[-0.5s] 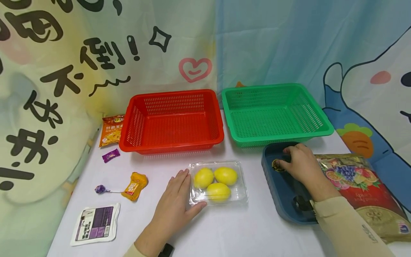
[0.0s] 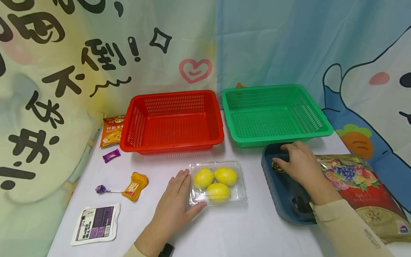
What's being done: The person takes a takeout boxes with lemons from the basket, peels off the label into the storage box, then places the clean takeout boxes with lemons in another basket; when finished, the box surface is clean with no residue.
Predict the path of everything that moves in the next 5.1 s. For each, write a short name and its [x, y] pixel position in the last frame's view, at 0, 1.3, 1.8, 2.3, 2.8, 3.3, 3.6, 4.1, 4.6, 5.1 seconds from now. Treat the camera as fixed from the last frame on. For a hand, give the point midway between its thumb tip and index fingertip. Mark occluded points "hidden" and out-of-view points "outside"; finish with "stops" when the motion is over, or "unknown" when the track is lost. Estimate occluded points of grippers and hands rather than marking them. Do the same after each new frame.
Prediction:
clear plastic box of lemons: [218, 183] [218, 183] [218, 183] [218, 183] [219, 183] [219, 183] [220, 184] [222, 184] [223, 183] [230, 180]
left hand: [203, 187] [198, 181] [199, 180] [202, 180] [202, 177] [202, 177] [202, 178] [203, 177] [203, 176] [208, 173]
right hand: [280, 154] [297, 137] [317, 131] [323, 128] stops

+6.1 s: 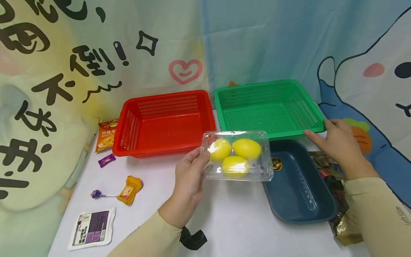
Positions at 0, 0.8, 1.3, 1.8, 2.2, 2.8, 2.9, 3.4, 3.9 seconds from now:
clear plastic box of lemons: [236, 156] [246, 130] [252, 116] [256, 112] [258, 108] [263, 111] [263, 111] stops
left hand: [212, 148] [221, 124] [227, 112] [234, 108] [237, 105] [243, 107] [243, 108] [244, 109] [247, 110]

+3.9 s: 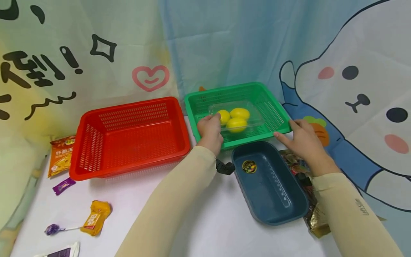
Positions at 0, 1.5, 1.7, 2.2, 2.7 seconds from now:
clear plastic box of lemons: [236, 118] [233, 125] stops
left hand: [220, 114] [216, 123] [214, 124] [213, 111] unknown

